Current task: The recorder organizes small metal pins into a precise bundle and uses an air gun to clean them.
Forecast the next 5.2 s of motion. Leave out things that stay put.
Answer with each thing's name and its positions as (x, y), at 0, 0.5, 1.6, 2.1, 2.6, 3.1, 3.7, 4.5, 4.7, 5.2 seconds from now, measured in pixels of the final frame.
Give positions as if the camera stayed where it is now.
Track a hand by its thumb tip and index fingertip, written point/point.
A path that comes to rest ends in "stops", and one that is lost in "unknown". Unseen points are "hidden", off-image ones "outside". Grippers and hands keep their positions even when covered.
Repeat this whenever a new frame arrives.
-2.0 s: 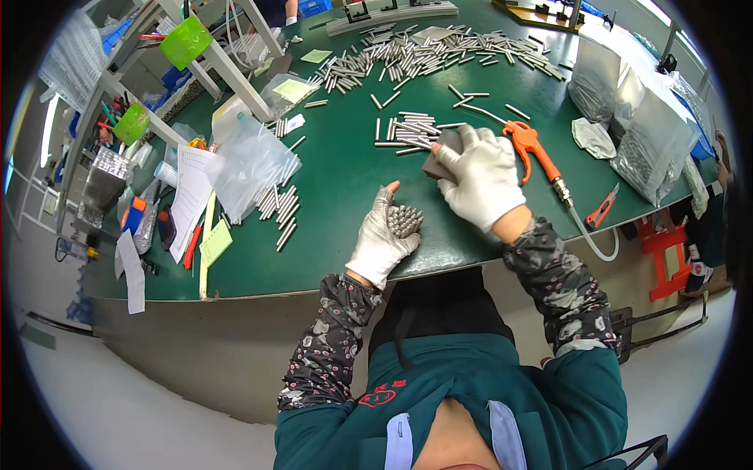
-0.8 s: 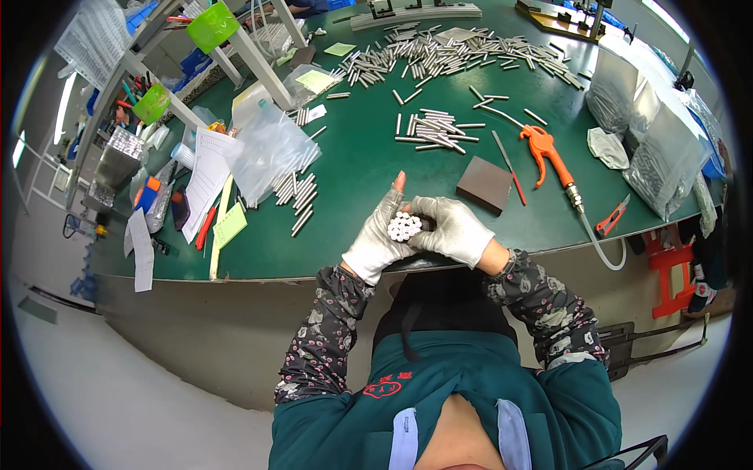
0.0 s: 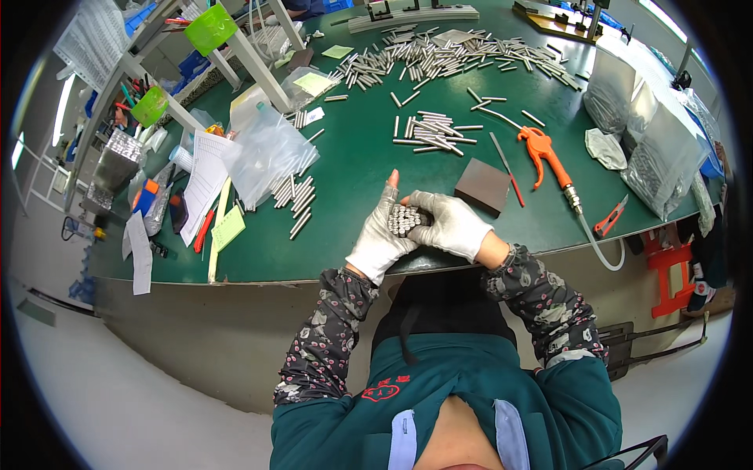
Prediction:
white wiping cloth: (605, 148) (605, 148) (388, 214) (384, 202) (390, 189) (395, 199) (388, 201) (580, 126) (582, 131) (594, 140)
left hand: (430, 238)/(395, 172) (417, 239)/(395, 179) (418, 218)/(410, 181) (423, 228)/(420, 199) (425, 235)/(410, 188) (425, 237)/(417, 192) (421, 236)/(410, 195) (421, 246)/(394, 172) (419, 247)/(396, 172) (416, 243)/(389, 171)
right hand: (411, 233)/(406, 206) (463, 195)/(460, 169) (401, 216)/(398, 204) (401, 207)/(403, 192) (400, 193)/(403, 180) (402, 193)/(403, 193) (388, 202)/(392, 196) (578, 138)/(586, 126) (578, 145)/(585, 122) (462, 193)/(455, 173)

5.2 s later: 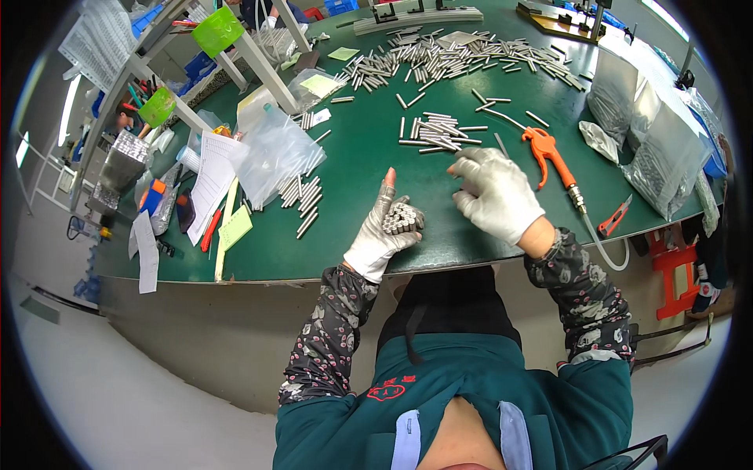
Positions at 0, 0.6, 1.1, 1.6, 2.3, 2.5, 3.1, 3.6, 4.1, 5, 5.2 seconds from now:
bundle of metal pins: (401, 219) (409, 224) (415, 223) (421, 222) (430, 222) (436, 221) (428, 222) (422, 224) stops
single metal pin: hidden hidden hidden hidden hidden hidden hidden hidden hidden (320, 186) (328, 201)
left hand: (421, 243)/(394, 172) (431, 244)/(399, 171) (433, 242)/(416, 186) (436, 245)/(432, 201) (438, 241)/(435, 212) (440, 238)/(436, 203) (440, 241)/(427, 195) (436, 241)/(423, 198) (437, 241)/(434, 211) (436, 228)/(442, 195) (446, 237)/(443, 206)
right hand: (467, 193)/(459, 173) (415, 214)/(407, 207) (416, 202)/(412, 196) (423, 210)/(417, 203) (428, 203)/(423, 195) (426, 183)/(421, 178) (427, 208)/(417, 201) (420, 209)/(417, 206) (425, 212)/(420, 200) (316, 190)/(319, 184) (328, 182)/(328, 170)

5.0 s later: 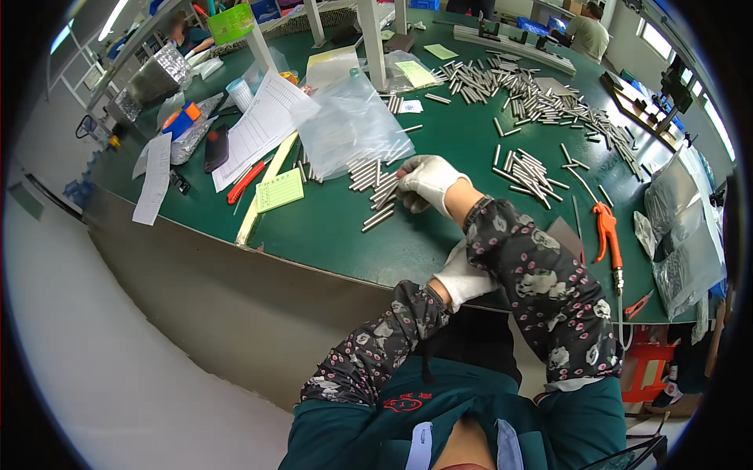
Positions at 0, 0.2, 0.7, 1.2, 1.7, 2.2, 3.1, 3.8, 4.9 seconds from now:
bundle of metal pins: (491, 253) (490, 253) (487, 251) (480, 247) (474, 245) (471, 244) (471, 242) (473, 248) (475, 249)
single metal pin: (392, 180) (395, 200) stops
left hand: (509, 269)/(514, 237) (511, 279)/(515, 249) (491, 272)/(495, 229) (494, 270)/(488, 209) (486, 267)/(484, 214) (490, 268)/(485, 216) (488, 260)/(482, 214) (485, 274)/(475, 200) (487, 272)/(476, 196)
right hand: (396, 186)/(395, 179) (420, 184)/(417, 170) (516, 254)/(512, 234) (491, 263)/(486, 239) (485, 256)/(478, 235) (479, 257)/(472, 233) (480, 256)/(476, 231) (483, 261)/(478, 239) (484, 265)/(478, 241)

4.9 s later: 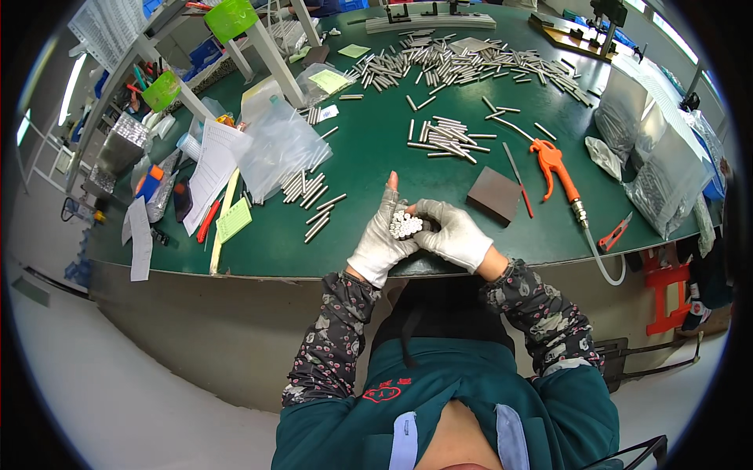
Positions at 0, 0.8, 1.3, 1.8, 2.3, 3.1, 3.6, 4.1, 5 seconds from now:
left hand: (427, 243)/(392, 174) (425, 239)/(390, 173) (426, 238)/(390, 172) (426, 236)/(392, 173) (430, 235)/(394, 174) (430, 234)/(391, 170) (426, 225)/(396, 172) (431, 232)/(397, 173) (434, 244)/(386, 171)

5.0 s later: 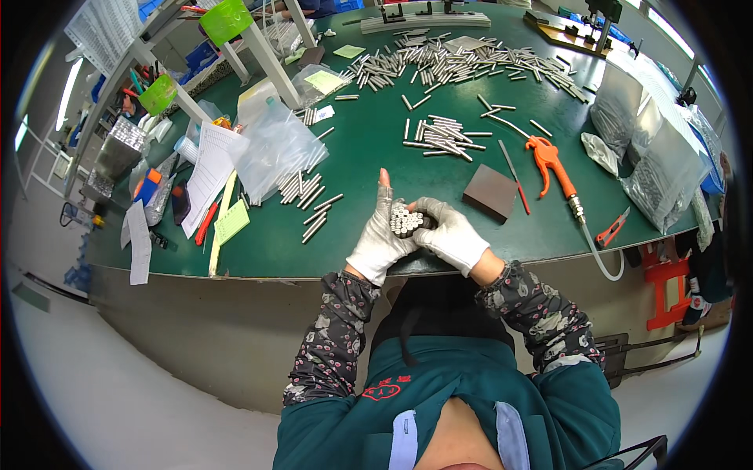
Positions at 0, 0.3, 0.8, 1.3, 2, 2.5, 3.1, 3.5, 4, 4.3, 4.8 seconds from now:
brown sanding block: (491, 193) (491, 193) (491, 193) (491, 193) (491, 193) (491, 193) (491, 193) (491, 193) (491, 193) (489, 192) (473, 173)
single metal pin: hidden hidden hidden hidden (434, 193) (424, 213) (423, 215) (423, 215) hidden hidden hidden
left hand: (432, 242)/(382, 170) (429, 240)/(384, 172) (423, 222)/(411, 190) (426, 221)/(423, 189) (424, 236)/(402, 177) (422, 236)/(411, 203) (424, 236)/(412, 205) (423, 239)/(411, 207) (422, 235)/(409, 204) (421, 236)/(410, 205) (420, 242)/(412, 212)
right hand: (416, 234)/(410, 211) (416, 235)/(411, 211) (401, 226)/(399, 216) (402, 218)/(399, 207) (449, 187)/(447, 179) (425, 223)/(422, 212) (421, 224)/(424, 215) (424, 223)/(424, 215) (428, 225)/(425, 213) (481, 216)/(483, 173) (469, 206)/(464, 160)

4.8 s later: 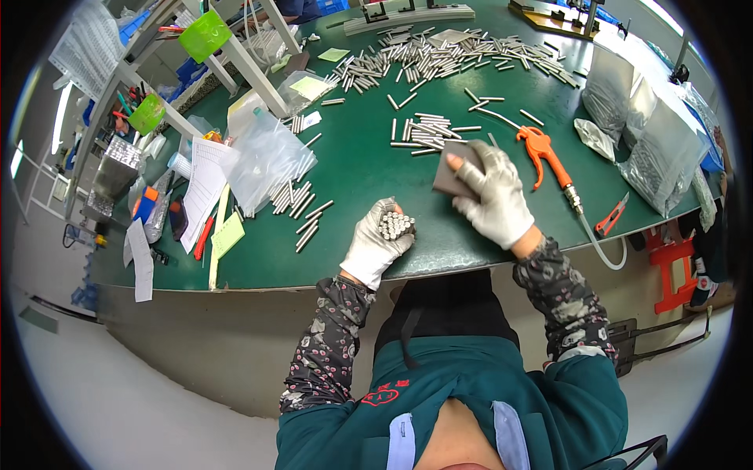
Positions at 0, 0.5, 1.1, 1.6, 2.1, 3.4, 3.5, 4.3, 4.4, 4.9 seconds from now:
bundle of metal pins: (397, 226) (395, 225) (396, 226) (398, 225) (400, 221) (417, 222) stops
brown sanding block: (460, 169) (452, 176) (451, 181) (463, 177) (434, 174) (477, 184) stops
left hand: (414, 242)/(403, 212) (414, 240)/(404, 211) (412, 245)/(401, 211) (415, 243)/(403, 209) (415, 234)/(381, 176) (434, 246)/(412, 176) (434, 248)/(412, 177) (438, 256)/(397, 176) stops
right hand: (460, 202)/(451, 156) (456, 207)/(446, 163) (454, 208)/(446, 169) (463, 199)/(458, 165) (438, 203)/(428, 164) (425, 240)/(423, 212) (424, 241)/(422, 213) stops

